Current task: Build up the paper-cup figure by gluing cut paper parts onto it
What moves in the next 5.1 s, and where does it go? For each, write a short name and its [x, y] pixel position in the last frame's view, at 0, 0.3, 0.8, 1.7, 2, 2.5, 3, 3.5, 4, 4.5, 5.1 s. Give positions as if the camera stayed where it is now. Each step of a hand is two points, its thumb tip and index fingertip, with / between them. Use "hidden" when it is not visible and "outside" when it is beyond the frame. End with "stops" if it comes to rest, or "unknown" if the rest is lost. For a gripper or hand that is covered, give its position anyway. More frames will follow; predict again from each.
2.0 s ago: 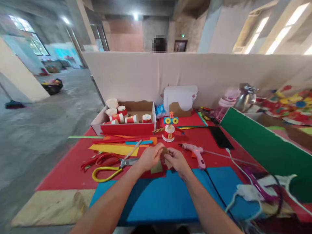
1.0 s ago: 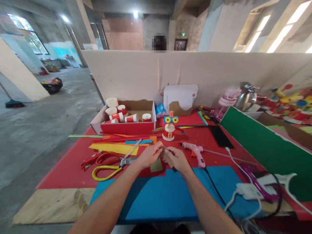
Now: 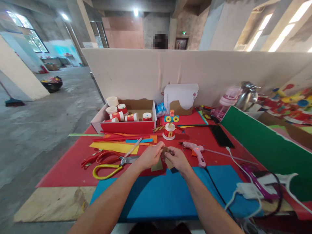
small brown-and-white cardboard strip: [167, 156] [168, 156] [167, 156] [157, 146] [160, 145] [163, 147] [165, 148] [166, 148] [171, 141] [167, 143] [164, 143]
left hand: [162, 151]/[164, 152] [163, 152]/[165, 152] [162, 149]/[163, 151] [154, 141]/[155, 142] [160, 141]/[158, 140] [161, 145]/[163, 144] [160, 145]/[165, 145] [159, 147]/[167, 147] [156, 140]/[159, 136] [163, 144]/[164, 146] [163, 143]/[160, 145]
right hand: [162, 153]/[163, 154] [163, 151]/[164, 154] [164, 148]/[164, 153] [162, 154]/[160, 147] [163, 151]/[161, 151] [165, 146]/[163, 150] [167, 147]/[165, 151] [167, 147]/[165, 149] [173, 141]/[171, 143] [169, 144]/[168, 148] [167, 146]/[169, 141]

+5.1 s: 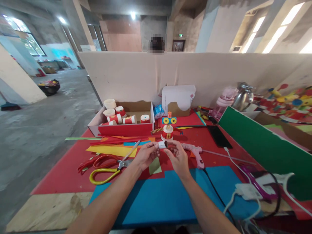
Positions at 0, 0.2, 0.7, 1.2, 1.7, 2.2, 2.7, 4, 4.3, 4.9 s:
small brown-and-white cardboard strip: [162, 145] [162, 146] [164, 147] [162, 152] [170, 149] [174, 145] [178, 142] stops
large scissors with yellow and red handles: [115, 166] [115, 166] [115, 166] [115, 166] [115, 166] [118, 167] [154, 159] [165, 158] stops
left hand: [161, 145]/[159, 147] [160, 145]/[157, 147] [162, 147]/[159, 148] [159, 152]/[158, 154] [136, 157]/[140, 154] [100, 174]/[112, 159] [148, 169]/[153, 154] [160, 163]/[160, 150] [158, 163]/[160, 149] [160, 163]/[161, 154]
right hand: [165, 148]/[167, 142] [163, 151]/[167, 136] [165, 150]/[166, 141] [165, 152]/[165, 152] [171, 149]/[170, 148] [176, 145]/[177, 146] [179, 143]/[181, 144] stops

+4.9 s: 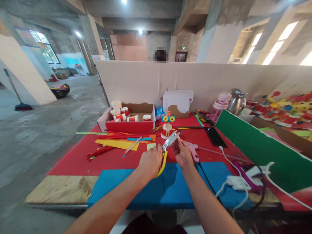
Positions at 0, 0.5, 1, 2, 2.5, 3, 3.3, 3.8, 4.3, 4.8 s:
small brown-and-white cardboard strip: [176, 136] [175, 136] [176, 136] [176, 136] [174, 137] [170, 138] [163, 143] [165, 143] [165, 141] [168, 142]
large scissors with yellow and red handles: [163, 150] [164, 150] [164, 151] [156, 149] [116, 166] [112, 158] stops
left hand: [158, 154]/[160, 148] [160, 157]/[160, 152] [161, 158]/[161, 154] [152, 158]/[155, 152] [112, 169]/[118, 161] [116, 153]/[120, 149] [157, 144]/[167, 137] [162, 144]/[164, 138] [164, 146]/[162, 140] [165, 145]/[166, 140]
right hand: [177, 138]/[179, 138] [176, 138]/[178, 138] [176, 138]/[178, 139] [177, 138]/[178, 139] [176, 136]/[177, 138] [173, 138]/[173, 139] [166, 142]/[165, 145] [169, 139]/[170, 140] [169, 139]/[170, 139] [172, 138]/[172, 140]

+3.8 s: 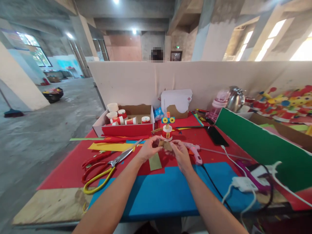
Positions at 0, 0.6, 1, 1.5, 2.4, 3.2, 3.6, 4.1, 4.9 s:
left hand: [163, 147]/[165, 140] [165, 150]/[162, 143] [166, 148]/[168, 142] [168, 149]/[167, 150] [165, 146]/[165, 149] [163, 143]/[164, 145] [167, 145]/[165, 149] [169, 147]/[167, 148] [166, 145]/[164, 147]

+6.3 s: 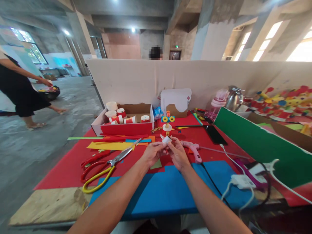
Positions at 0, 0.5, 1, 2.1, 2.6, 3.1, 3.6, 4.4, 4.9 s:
pink hot glue gun: [193, 148] [193, 148] [193, 148] [195, 139] [186, 137] [178, 140] stops
left hand: [168, 144]/[167, 145] [164, 144]/[165, 142] [165, 145]/[166, 144] [163, 142]/[161, 143] [163, 139]/[161, 141] [162, 141]/[163, 141] stops
right hand: [168, 142]/[170, 139] [168, 143]/[168, 140] [168, 142]/[169, 143] [196, 146]/[195, 147] [186, 140]/[187, 142] [178, 147]/[178, 139] stops

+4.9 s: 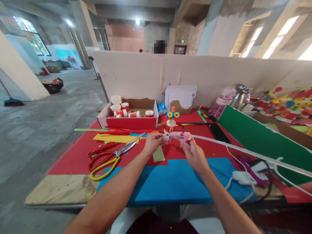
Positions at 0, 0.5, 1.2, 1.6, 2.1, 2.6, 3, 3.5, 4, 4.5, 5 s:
pink hot glue gun: [182, 136] [182, 137] [184, 137] [184, 137] [186, 137] [185, 136] [193, 139] [194, 140] [196, 142] [197, 144] [197, 144]
right hand: [182, 143]/[182, 136] [183, 144]/[183, 136] [184, 143]/[184, 135] [185, 143]/[185, 135] [186, 144]/[186, 136] [185, 142]/[185, 137] [191, 141]/[190, 144] [194, 144]/[196, 147] [185, 130]/[183, 136] [169, 137]/[169, 136] [171, 136]/[171, 137]

